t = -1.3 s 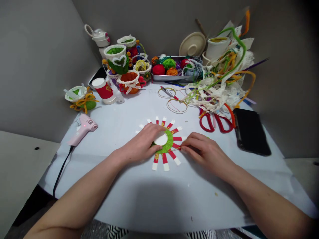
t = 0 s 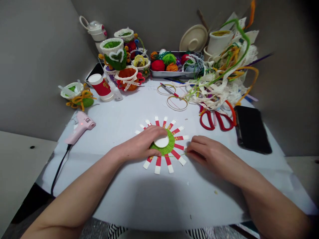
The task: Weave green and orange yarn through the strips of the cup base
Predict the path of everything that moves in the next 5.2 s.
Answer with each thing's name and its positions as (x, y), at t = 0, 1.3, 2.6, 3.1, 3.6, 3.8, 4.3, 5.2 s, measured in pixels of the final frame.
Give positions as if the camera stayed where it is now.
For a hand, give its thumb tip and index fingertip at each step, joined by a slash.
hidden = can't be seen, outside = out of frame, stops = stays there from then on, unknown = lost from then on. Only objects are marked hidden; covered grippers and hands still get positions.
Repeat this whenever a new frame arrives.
green yarn strand: (180, 155) (176, 152) (178, 160) (179, 160) (178, 165) (177, 163) (180, 159) (178, 143)
left hand: (164, 155)/(172, 139) (163, 148)/(170, 134) (162, 151)/(171, 137) (163, 151)/(171, 137) (164, 151)/(170, 137) (164, 151)/(170, 137) (164, 151)/(170, 138) (166, 148)/(167, 131)
right hand: (188, 151)/(189, 156) (184, 151)/(182, 155) (187, 166)/(191, 175) (191, 161)/(188, 168) (188, 169)/(193, 176) (187, 169)/(192, 175) (190, 160)/(196, 168) (181, 142)/(185, 148)

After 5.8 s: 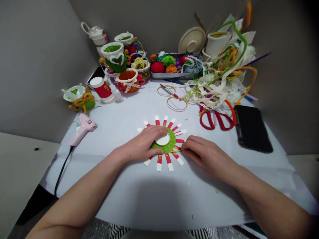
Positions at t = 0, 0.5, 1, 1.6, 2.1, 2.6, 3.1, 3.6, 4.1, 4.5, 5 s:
green yarn strand: (177, 151) (178, 165) (180, 159) (178, 144) (177, 148) (175, 153) (175, 162) (176, 162) (176, 164) (173, 167) (178, 155)
left hand: (165, 152)/(171, 136) (165, 153)/(172, 135) (166, 153)/(172, 135) (167, 152)/(171, 135) (162, 145)/(169, 132) (164, 151)/(171, 139) (165, 153)/(172, 137) (165, 153)/(172, 136) (165, 153)/(172, 136) (165, 152)/(172, 137) (164, 146)/(171, 138)
right hand: (184, 149)/(181, 153) (185, 167)/(188, 174) (188, 163)/(194, 171) (181, 142)/(185, 147) (180, 146)/(181, 148) (182, 152)/(181, 155) (182, 164)/(182, 170) (184, 165)/(186, 171) (182, 166)/(187, 175) (181, 170)/(188, 181) (187, 153)/(188, 158)

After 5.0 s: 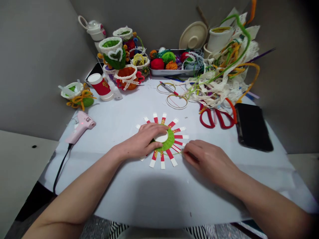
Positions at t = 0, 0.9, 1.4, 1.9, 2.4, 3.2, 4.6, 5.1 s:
green yarn strand: (177, 153) (174, 148) (173, 152) (171, 167) (176, 159) (176, 146) (172, 158) (175, 158)
left hand: (163, 144)/(170, 136) (161, 145)/(170, 134) (164, 153)/(171, 138) (162, 152)/(171, 138) (163, 153)/(171, 138) (167, 149)/(168, 131) (162, 149)/(166, 134) (162, 149)/(167, 134)
right hand: (186, 152)/(187, 157) (179, 148)/(178, 150) (179, 151)/(177, 154) (177, 170)/(181, 178) (181, 157)/(185, 164) (180, 145)/(182, 149) (179, 159)/(178, 165) (182, 159)/(184, 166)

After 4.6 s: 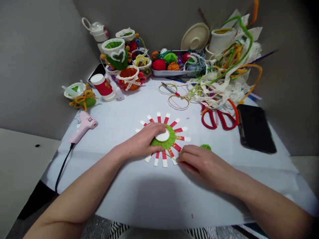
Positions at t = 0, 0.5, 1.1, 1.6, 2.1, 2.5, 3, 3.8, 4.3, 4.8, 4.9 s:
green yarn strand: (173, 159) (176, 158) (178, 144) (175, 148) (172, 151) (173, 151) (174, 156) (174, 163) (174, 165) (178, 152) (178, 147)
left hand: (163, 149)/(168, 134) (163, 149)/(169, 134) (166, 147)/(169, 134) (164, 144)/(169, 132) (162, 145)/(169, 134) (163, 150)/(169, 135) (163, 146)/(168, 140) stops
right hand: (181, 160)/(179, 165) (184, 160)/(186, 167) (182, 143)/(184, 148) (180, 147)/(180, 151) (179, 151)/(176, 154) (181, 151)/(176, 153) (181, 156)/(179, 161) (182, 166)/(183, 173) (184, 169)/(188, 180) (183, 148)/(186, 154) (183, 145)/(186, 150)

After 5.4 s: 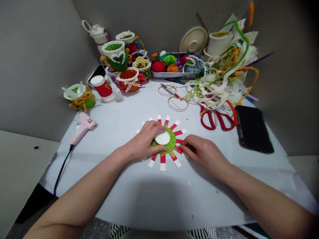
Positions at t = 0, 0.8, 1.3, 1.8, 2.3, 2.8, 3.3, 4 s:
green yarn strand: (177, 147) (172, 152) (174, 153) (180, 162) (181, 144) (179, 144) (176, 153) (179, 160)
left hand: (167, 149)/(167, 133) (163, 145)/(170, 137) (165, 151)/(169, 137) (165, 151)/(169, 138) (165, 151)/(169, 137) (168, 149)/(166, 132) (160, 145)/(171, 136) (163, 152)/(169, 137)
right hand: (181, 145)/(183, 150) (179, 151)/(176, 154) (182, 152)/(177, 155) (189, 164)/(193, 174) (188, 142)/(188, 147) (186, 142)/(186, 146) (182, 151)/(179, 155) (189, 160)/(190, 167)

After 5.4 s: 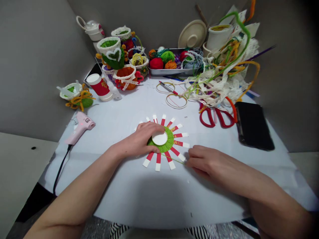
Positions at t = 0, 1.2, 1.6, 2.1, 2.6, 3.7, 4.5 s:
green yarn strand: (179, 161) (178, 140) (178, 141) (176, 149) (172, 155) (174, 154) (175, 142)
left hand: (161, 151)/(166, 135) (162, 151)/(165, 134) (164, 152)/(165, 133) (153, 140)/(167, 138) (150, 143)/(165, 142) (162, 155)/(168, 141) (164, 144)/(168, 130)
right hand: (191, 163)/(195, 174) (184, 137)/(182, 141) (183, 139)/(182, 142) (182, 145)/(183, 149) (181, 156)/(178, 161) (181, 153)/(183, 159) (177, 140)/(182, 147)

